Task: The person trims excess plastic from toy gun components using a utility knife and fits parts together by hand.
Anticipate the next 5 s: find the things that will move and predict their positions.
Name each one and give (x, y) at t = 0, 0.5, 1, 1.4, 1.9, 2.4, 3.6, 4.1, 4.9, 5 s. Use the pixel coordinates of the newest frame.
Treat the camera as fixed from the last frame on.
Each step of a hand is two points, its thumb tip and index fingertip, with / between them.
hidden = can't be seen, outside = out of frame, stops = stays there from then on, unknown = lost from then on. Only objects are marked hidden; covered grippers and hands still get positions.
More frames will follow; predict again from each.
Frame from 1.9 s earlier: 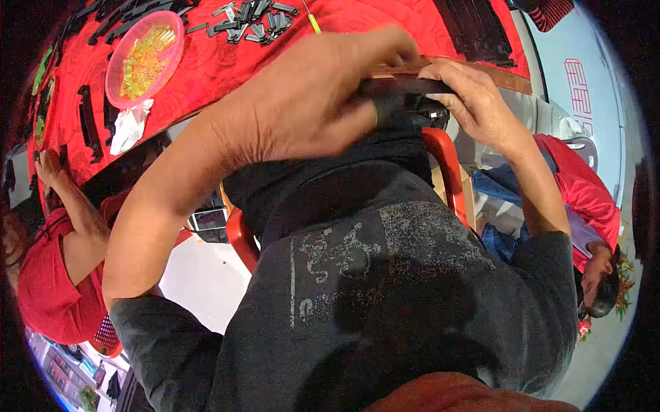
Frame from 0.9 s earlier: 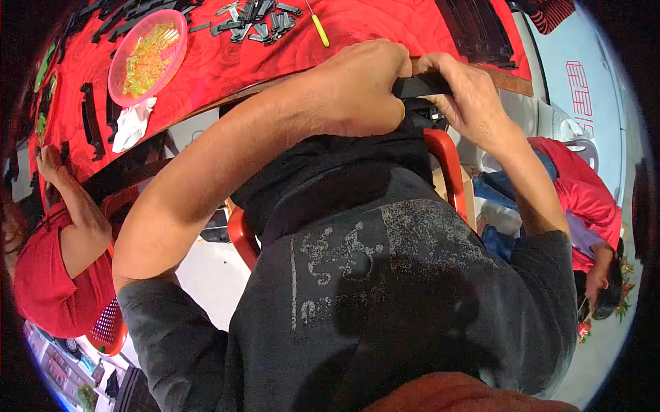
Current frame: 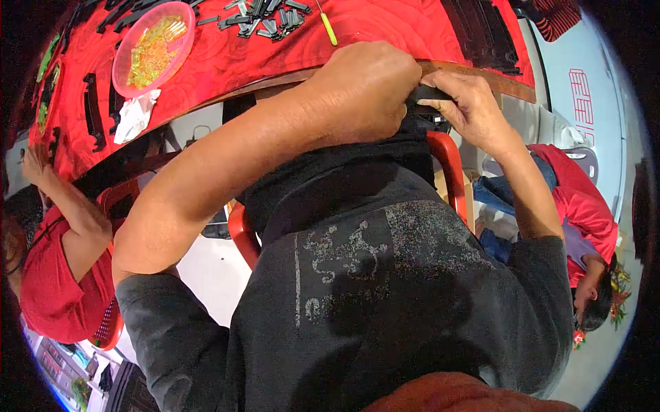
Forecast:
long black plastic toy gun slide: (422, 94) (431, 89) (429, 92) (421, 87) (415, 51) (413, 44) (408, 23) (401, 22) (388, 28) (389, 29)
left hand: (384, 99)/(394, 87) (384, 89)/(393, 79) (386, 94)/(389, 87) (378, 80)/(381, 73) (372, 95)/(413, 67) (393, 58)/(387, 43) (401, 47)/(403, 41) (395, 37)/(391, 28) (383, 51)/(370, 35) (383, 51)/(371, 36)
right hand: (426, 106)/(426, 81) (431, 99)/(431, 81) (426, 106)/(427, 89) (427, 98)/(429, 84) (436, 81)/(431, 83) (424, 73)/(421, 77) (403, 63)/(400, 62) (397, 59)/(393, 57) (385, 70)/(383, 55) (385, 69)/(383, 54)

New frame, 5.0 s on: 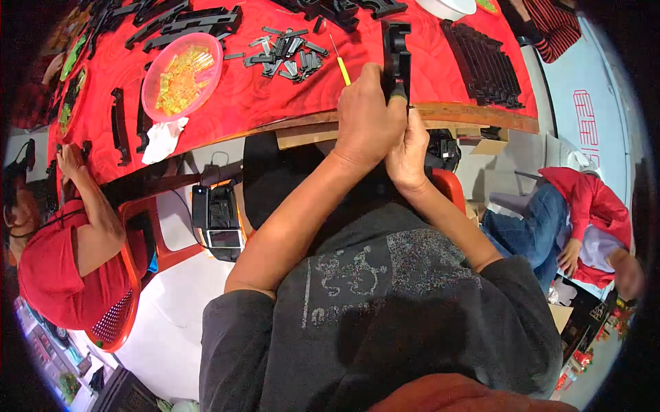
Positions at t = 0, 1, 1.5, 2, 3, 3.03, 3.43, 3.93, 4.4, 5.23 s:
left hand: (391, 97)/(381, 81) (390, 94)/(382, 62) (393, 95)/(381, 55) (394, 90)/(386, 54) (390, 94)/(386, 63) (391, 94)/(386, 64) (385, 90)/(376, 64) (387, 93)/(377, 79) (389, 90)/(380, 67) (393, 104)/(385, 75)
right hand: (394, 113)/(392, 98) (388, 112)/(385, 108) (388, 114)/(383, 109) (383, 116)/(383, 106) (392, 116)/(389, 108) (392, 116)/(390, 108) (392, 114)/(391, 105) (393, 114)/(389, 111) (392, 113)/(387, 108) (397, 111)/(393, 102)

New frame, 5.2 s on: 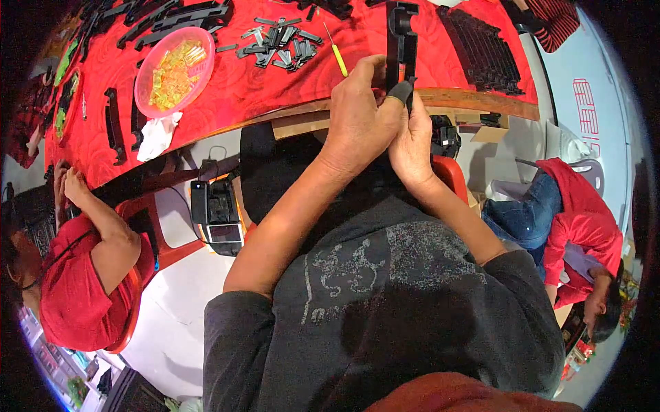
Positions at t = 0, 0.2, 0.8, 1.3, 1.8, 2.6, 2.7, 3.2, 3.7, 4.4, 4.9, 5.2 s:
long black plastic toy gun slide: (402, 60) (404, 59) (406, 60) (407, 58) (399, 57) (395, 50) (397, 47) (390, 49) (383, 51) (368, 47) (358, 53) (362, 56)
left hand: (392, 91)/(383, 62) (393, 87)/(387, 62) (396, 86)/(389, 64) (399, 84)/(391, 67) (395, 80)/(382, 62) (392, 61)/(382, 56) (393, 58)/(390, 58) (386, 56)/(389, 59) (381, 64)/(372, 65) (373, 60)/(363, 63) (359, 65)/(351, 67) (362, 68)/(355, 68)
right hand: (396, 98)/(392, 89) (394, 98)/(393, 91) (389, 106)/(393, 95) (388, 115)/(396, 98) (391, 107)/(392, 98) (391, 96)/(393, 91) (396, 91)/(395, 87) (393, 94)/(390, 99) (388, 86)/(377, 95) (372, 84)/(362, 83) (365, 88)/(361, 89) (371, 88)/(368, 90)

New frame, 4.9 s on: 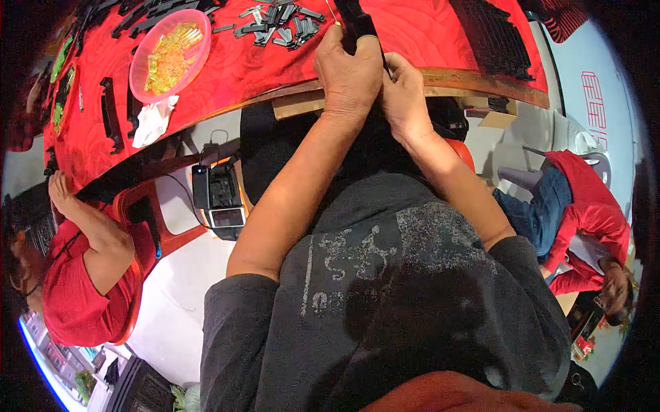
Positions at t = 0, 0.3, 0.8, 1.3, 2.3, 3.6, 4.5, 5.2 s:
long black plastic toy gun slide: (363, 29) (367, 32) (399, 37) (405, 33) (390, 43) stops
yellow-handled trimming knife: (336, 22) (336, 22) (336, 22) (337, 10) (379, 7) stops
left hand: (363, 40)/(355, 43) (367, 44)/(359, 44) (343, 40)/(338, 32) (346, 31)/(329, 31) (365, 6)/(368, 10) (371, 10)/(364, 13) (373, 12)/(372, 12) (376, 10)/(372, 13)
right hand: (371, 65)/(366, 66) (377, 65)/(374, 68) (396, 48)/(392, 62) (405, 44)/(406, 58) (392, 47)/(406, 49) stops

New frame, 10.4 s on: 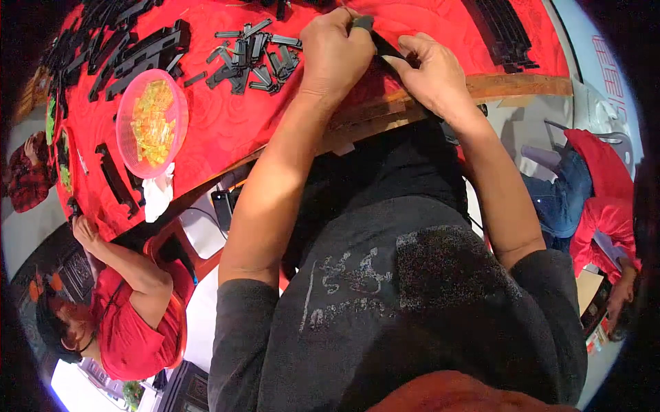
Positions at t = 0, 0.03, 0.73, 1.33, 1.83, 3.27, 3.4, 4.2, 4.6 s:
long black plastic toy gun slide: (385, 50) (384, 51) (383, 46) (384, 35) (420, 57) (437, 119) (426, 113) (427, 120) (465, 28)
yellow-handled trimming knife: (360, 19) (360, 19) (312, 36) (314, 45) stops
left hand: (355, 24)/(361, 24) (357, 24)/(361, 24) (320, 39)/(307, 31) (376, 38)/(362, 27) (384, 15)/outside (410, 112)/(414, 105) (392, 106)/(396, 100) (393, 111)/(395, 92) (400, 110)/(395, 82)
right hand: (387, 59)/(402, 54) (387, 60)/(402, 55) (390, 51)/(414, 56) (403, 60)/(411, 61) (442, 74)/(434, 73) (443, 125)/(439, 114) (439, 125)/(440, 116) (448, 129)/(443, 118) (484, 47)/(484, 37)

